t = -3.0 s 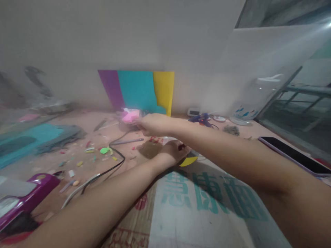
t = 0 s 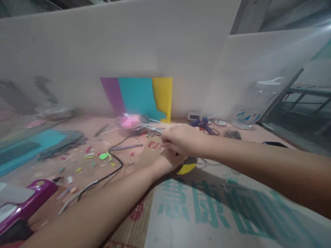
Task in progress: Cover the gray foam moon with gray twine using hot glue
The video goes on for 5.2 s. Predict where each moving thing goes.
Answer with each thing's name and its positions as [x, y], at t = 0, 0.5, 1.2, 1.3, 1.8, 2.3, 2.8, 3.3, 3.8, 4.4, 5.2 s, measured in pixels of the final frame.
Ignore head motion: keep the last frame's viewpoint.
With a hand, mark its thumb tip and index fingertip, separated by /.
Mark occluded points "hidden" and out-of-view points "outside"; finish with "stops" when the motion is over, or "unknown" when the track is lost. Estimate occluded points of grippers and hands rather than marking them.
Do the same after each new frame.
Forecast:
gray and yellow foam crescent moon: [189, 163] [188, 150] [192, 153] [193, 155] [197, 151] [196, 146] [197, 146] [196, 147] [196, 147] [191, 148] [188, 149]
gray twine: [201, 163] [201, 161] [203, 160] [203, 159] [205, 156] [203, 156] [202, 158] stops
left hand: [187, 155]/[183, 153] [187, 149]/[183, 156] [190, 152]/[183, 160] [191, 154]/[184, 162] [200, 168]/[187, 168] [194, 160]/[191, 147] [192, 162]/[193, 152] [189, 161]/[191, 153] [194, 162]/[192, 154] [190, 148]/[183, 156] [189, 148]/[187, 157]
right hand: [166, 143]/[168, 146] [182, 130]/[179, 134] [200, 154]/[196, 155] [199, 155]/[197, 157] [201, 152]/[204, 158] [199, 153]/[204, 162] [198, 155]/[202, 164] [197, 157]/[201, 165] [198, 156]/[201, 164] [198, 157]/[196, 161] [203, 162]/[203, 164]

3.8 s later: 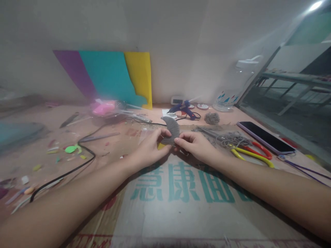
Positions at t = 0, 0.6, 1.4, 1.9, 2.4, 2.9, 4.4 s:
gray and yellow foam crescent moon: [173, 130] [169, 132] [165, 133] [162, 128] stops
blue hot glue gun: [182, 107] [182, 107] [182, 107] [182, 107] [182, 107] [180, 107] [204, 122]
gray twine: [176, 142] [175, 140] [177, 141] [190, 145] stops
left hand: [171, 146]/[170, 137] [167, 132]/[161, 140] [165, 132]/[164, 142] [164, 128]/[161, 135] stops
right hand: [174, 139]/[178, 147] [175, 140]/[173, 144] [181, 144]/[180, 147] [199, 135]/[196, 132] [208, 122]/[208, 120] [179, 116]/[182, 116] [196, 128]/[195, 132]

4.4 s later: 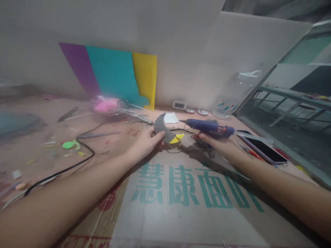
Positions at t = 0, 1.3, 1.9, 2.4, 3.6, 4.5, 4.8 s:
blue hot glue gun: [209, 128] [198, 147] [198, 147] [201, 146] [203, 144] [204, 139] [216, 126]
right hand: [199, 134]/[198, 137] [189, 152]/[196, 154] [188, 153]/[195, 154] [189, 152]/[200, 154] [193, 149]/[201, 152] [195, 143]/[198, 144] [205, 130]/[206, 143]

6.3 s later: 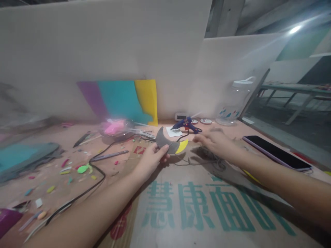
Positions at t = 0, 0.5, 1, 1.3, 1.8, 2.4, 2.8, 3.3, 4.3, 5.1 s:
gray and yellow foam crescent moon: [169, 144] [168, 144] [171, 148] [170, 149] [166, 145] [170, 146] [170, 149] [171, 147] [177, 150] [179, 158]
gray twine: [185, 163] [177, 160] [187, 149] [187, 150] [184, 155] [183, 157] [185, 147] [189, 148] [184, 154] [186, 158]
left hand: [170, 145]/[167, 150] [172, 148]/[168, 151] [173, 154]/[170, 157] [171, 153]/[168, 158] [169, 150]/[169, 155] [172, 152]/[169, 156] [171, 156]/[169, 164] [173, 154]/[171, 154] [173, 152]/[172, 155] [174, 155]/[175, 160]
right hand: [196, 137]/[194, 142] [180, 164]/[178, 168] [189, 148]/[188, 149] [190, 147]/[189, 148] [186, 152]/[183, 148] [184, 157]/[180, 159] [188, 148]/[187, 150] [190, 142]/[188, 147] [187, 153]/[183, 151] [188, 159]/[188, 160]

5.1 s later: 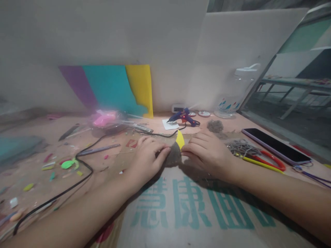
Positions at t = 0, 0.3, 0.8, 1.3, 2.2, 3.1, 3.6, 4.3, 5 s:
gray and yellow foam crescent moon: [175, 152] [170, 146] [178, 162] [180, 168] [170, 143] [167, 137] [175, 147] [173, 145] [170, 146]
gray twine: [182, 152] [178, 156] [183, 156] [189, 157] [188, 141] [191, 133] [194, 134] [183, 143] [176, 160]
left hand: [170, 149]/[170, 154] [165, 143]/[165, 148] [174, 154]/[174, 160] [175, 158]/[175, 164] [170, 144]/[166, 145] [167, 142]/[164, 143] [172, 149]/[168, 140] [172, 150]/[169, 153] [170, 146]/[168, 152]
right hand: [185, 153]/[184, 154] [183, 154]/[182, 158] [185, 155]/[186, 156] [189, 145]/[185, 148] [186, 138]/[190, 142] [199, 128]/[194, 136] [192, 131]/[195, 140] [185, 142]/[182, 144] [184, 162]/[180, 165]

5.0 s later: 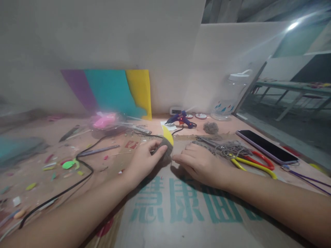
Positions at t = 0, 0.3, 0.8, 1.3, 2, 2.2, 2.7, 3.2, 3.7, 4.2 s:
gray and yellow foam crescent moon: [167, 147] [167, 147] [181, 170] [182, 172] [176, 160] [174, 152] [169, 142] stops
gray twine: [172, 160] [172, 161] [180, 162] [187, 158] [184, 145] [205, 170] hidden hidden hidden hidden
left hand: [167, 146]/[165, 152] [167, 146]/[166, 152] [174, 165]/[175, 170] [176, 168]/[179, 170] [170, 157]/[172, 160] [168, 152]/[172, 142] [169, 154]/[171, 139] [165, 155]/[170, 136] [166, 156]/[170, 149] [163, 155]/[170, 149]
right hand: [180, 162]/[176, 164] [182, 162]/[177, 165] [184, 159]/[183, 160] [189, 149]/[189, 154] [180, 142]/[188, 151] [179, 143]/[184, 152] [179, 148]/[179, 151] [177, 152]/[179, 155] stops

